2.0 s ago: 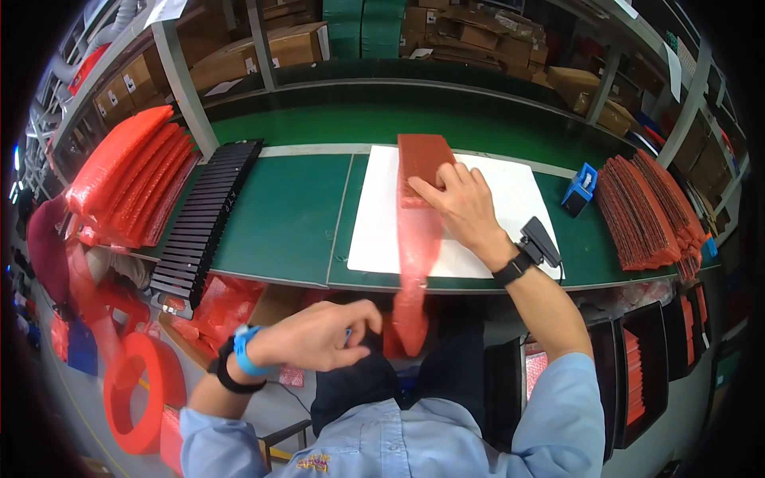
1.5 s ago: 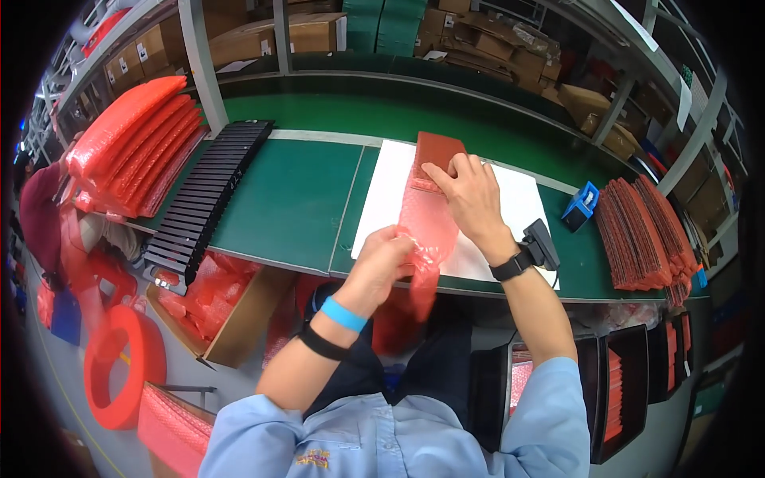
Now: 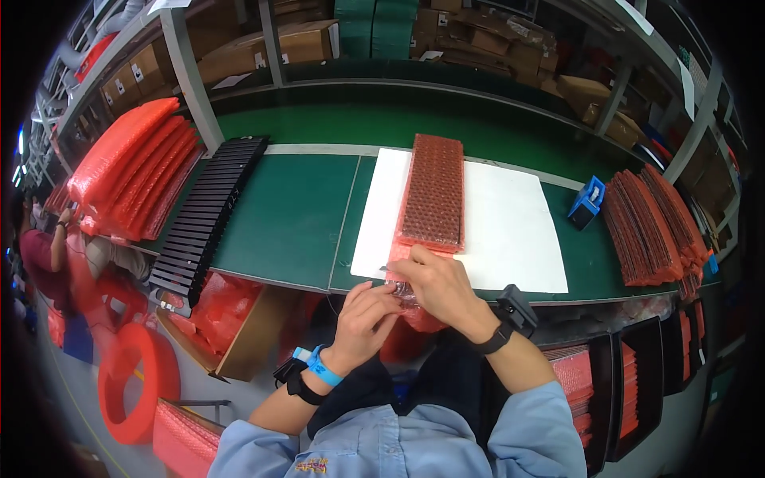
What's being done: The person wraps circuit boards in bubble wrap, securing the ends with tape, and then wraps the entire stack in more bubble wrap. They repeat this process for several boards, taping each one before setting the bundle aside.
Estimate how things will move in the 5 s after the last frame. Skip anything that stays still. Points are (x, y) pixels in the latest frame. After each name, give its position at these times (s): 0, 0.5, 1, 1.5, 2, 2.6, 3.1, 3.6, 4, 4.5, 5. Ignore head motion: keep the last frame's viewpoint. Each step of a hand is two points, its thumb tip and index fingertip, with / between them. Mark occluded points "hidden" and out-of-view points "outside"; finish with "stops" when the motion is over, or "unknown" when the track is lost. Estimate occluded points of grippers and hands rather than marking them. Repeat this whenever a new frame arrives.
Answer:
bubble-wrapped bundle of circuit boards: (434, 191) (434, 191) (435, 188) (439, 183) (435, 190) (442, 188) (443, 187) (440, 184) (439, 190) (438, 194) (455, 180)
long red bubble wrap strip: (415, 308) (433, 341) hidden hidden hidden hidden hidden hidden hidden hidden hidden
small knife with yellowish handle: (388, 268) (526, 263) (538, 271) stops
piece of clear tape: hidden hidden hidden hidden hidden hidden (589, 211) (447, 224) (445, 221) hidden hidden
left hand: (393, 313)/(397, 310) (401, 378)/(407, 375) (394, 257)/(403, 241) (422, 248)/(433, 230) (428, 229)/(416, 225) (444, 227)/(431, 225) (444, 227)/(431, 223) (442, 229)/(434, 225) (442, 227)/(432, 224) (405, 168)/(407, 165) (403, 158)/(417, 152)
right hand: (414, 273)/(403, 264) (521, 271)/(519, 258) (450, 275)/(448, 269) (461, 263)/(460, 259) (544, 195)/(545, 193) (596, 189)/(590, 192) (579, 208)/(577, 215) (451, 235)/(461, 225) (460, 213)/(471, 192) (453, 184)/(471, 182) (472, 170)/(461, 175)

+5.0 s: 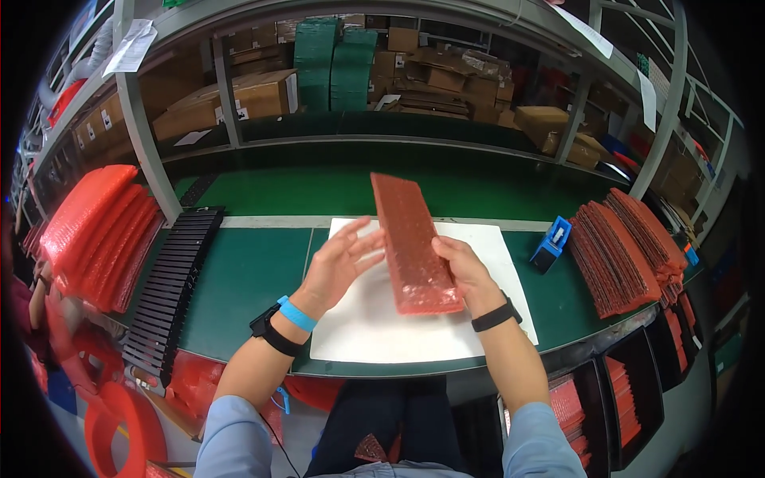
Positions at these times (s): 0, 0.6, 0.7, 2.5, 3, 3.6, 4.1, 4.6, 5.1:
bubble-wrapped bundle of circuit boards: (414, 245) (447, 212) (444, 214) hidden hidden hidden hidden hidden hidden
long red bubble wrap strip: hidden hidden hidden (502, 427) (505, 430) (510, 433) (401, 448) (392, 436) (419, 432)
left hand: (354, 238)/(370, 226) (367, 259)/(379, 258) (369, 259)/(380, 259) (330, 402)/(332, 387) (405, 406)/(413, 373) (365, 389)/(372, 380) outside/(397, 429) (276, 470)/(257, 412) outside
right hand: (430, 237)/(419, 241) (453, 227)/(432, 214) (454, 226)/(434, 214) (535, 444)/(531, 436) unknown

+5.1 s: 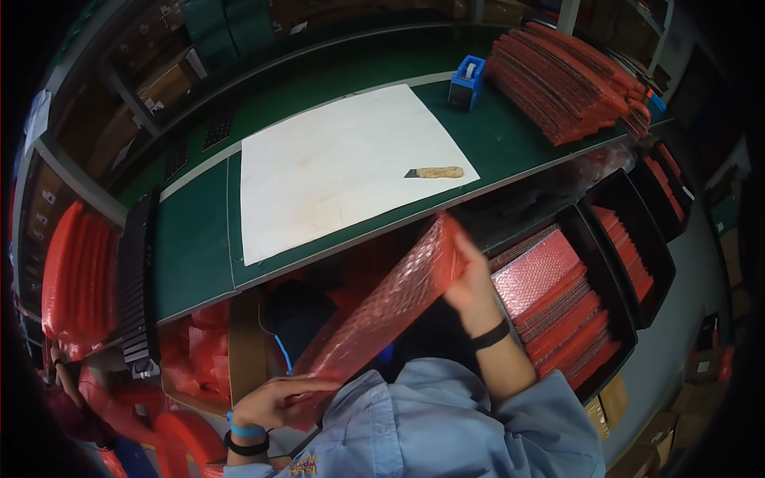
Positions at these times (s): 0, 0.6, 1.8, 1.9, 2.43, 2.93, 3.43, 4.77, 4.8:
long red bubble wrap strip: (382, 313) (559, 274) (381, 252) (364, 240) (315, 169) (309, 162) (308, 165) (333, 248) (333, 248)
black circuit board: (219, 128) (219, 128) (219, 128) (219, 128) (219, 128) (219, 128) (203, 56) (242, 161) (241, 161)
left hand: (307, 411)/(340, 391) (316, 310)/(335, 309) (315, 346)/(326, 339) (302, 353)/(313, 347) (338, 326)/(339, 314) (340, 249)/(338, 224) (338, 252)/(331, 234) (333, 262)/(313, 244) (333, 262)/(313, 244)
right hand: (456, 237)/(440, 226) (742, 216)/(741, 201) (415, 124)/(462, 84) (407, 95)/(446, 51) (290, 18)/outside (310, 89)/(310, 71) (297, 84)/(311, 68) (307, 199)/(313, 167) (307, 198)/(313, 167)

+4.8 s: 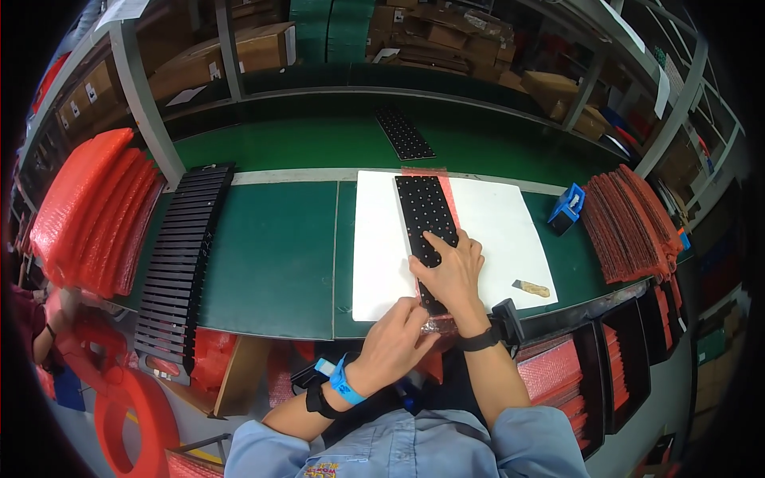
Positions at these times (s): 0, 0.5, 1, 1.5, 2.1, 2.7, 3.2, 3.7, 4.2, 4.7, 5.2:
long red bubble wrap strip: (440, 326) (440, 328) (463, 324) (452, 331) (447, 326) (443, 336) (423, 308) (407, 320) (420, 320) (428, 309) (427, 310)
black circuit board: (428, 237) (438, 234) (448, 232) (444, 233) (457, 224) (436, 253) (421, 225) (413, 216) (413, 216) hidden hidden
black circuit board: (405, 134) (405, 134) (405, 134) (405, 134) (405, 134) (405, 134) (405, 134) (405, 134) (500, 147) (421, 211) (412, 211)
left hand: (433, 336)/(423, 317) (432, 338)/(424, 316) (456, 322)/(462, 294) (449, 319)/(451, 299) (446, 313)/(451, 295) (404, 334)/(420, 310) (428, 380)/(447, 363) (394, 398)/(409, 378) (354, 368)/(366, 354) (399, 302)/(404, 268) (405, 301)/(405, 267)

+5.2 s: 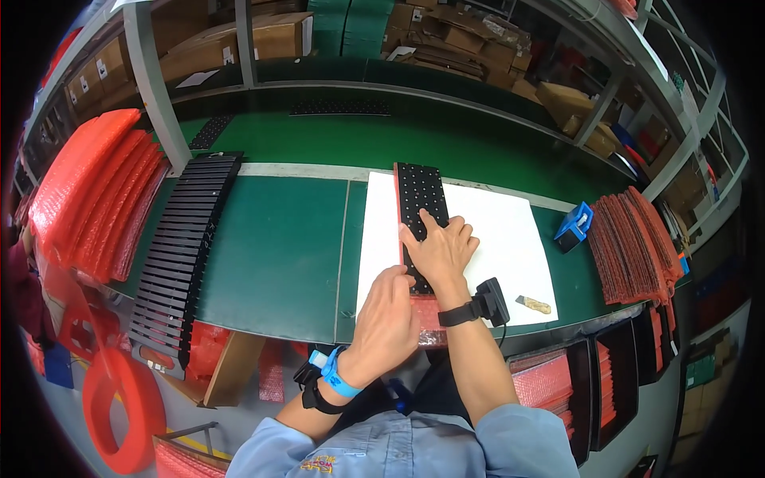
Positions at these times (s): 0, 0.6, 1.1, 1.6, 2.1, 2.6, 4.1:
long red bubble wrap strip: (429, 320) (438, 323) (420, 267) (423, 360) (438, 360) (434, 344) (426, 343)
black circuit board: (423, 221) (426, 224) (453, 160) (434, 267) (421, 254) (420, 246) hidden
black circuit board: (341, 108) (341, 108) (341, 108) (341, 108) (341, 108) (341, 108) (418, 249)
left hand: (408, 310)/(410, 277) (418, 320)/(431, 293) (410, 332)/(420, 318) (385, 370)/(394, 365) (419, 404)/(437, 386) (338, 304)/(344, 296) (379, 330)/(387, 315)
right hand: (404, 230)/(427, 214) (411, 177)/(410, 166) (467, 145)/(475, 129) (434, 314)/(435, 314) (417, 334)/(415, 296) (442, 141)/(433, 117) (398, 245)/(428, 214)

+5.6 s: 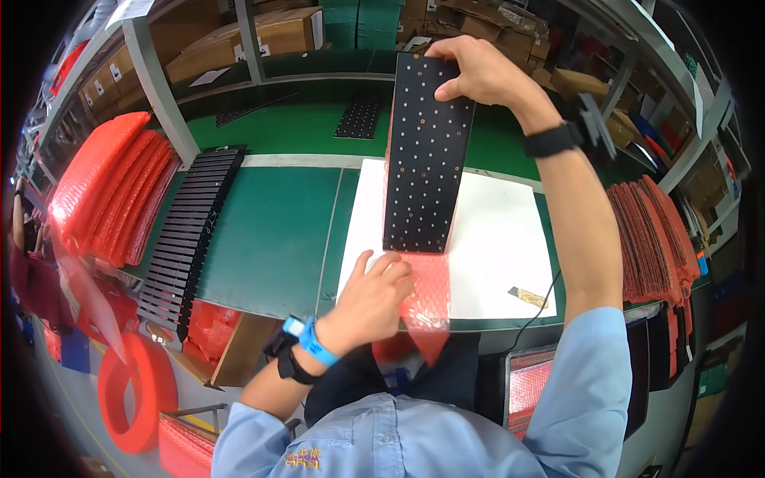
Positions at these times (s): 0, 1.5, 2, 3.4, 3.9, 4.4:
long red bubble wrap strip: (426, 293) (451, 284) (441, 317) (436, 311) (470, 312) (461, 309)
black circuit board: (426, 155) (476, 150) (457, 217) hidden hidden hidden
black circuit board: (360, 116) (360, 116) (360, 116) (455, 214) (466, 210) (466, 195)
left hand: (388, 297)/(406, 284) (410, 410)/(421, 407) (393, 384)/(402, 381) (413, 326)/(426, 302) (456, 317)/(467, 284) (444, 325)/(457, 303)
right hand: (442, 99)/(431, 68) (509, 149)/(503, 134) (450, 277)/(456, 255) (443, 232)/(472, 213) (474, 162)/(493, 144) (476, 134)/(476, 123)

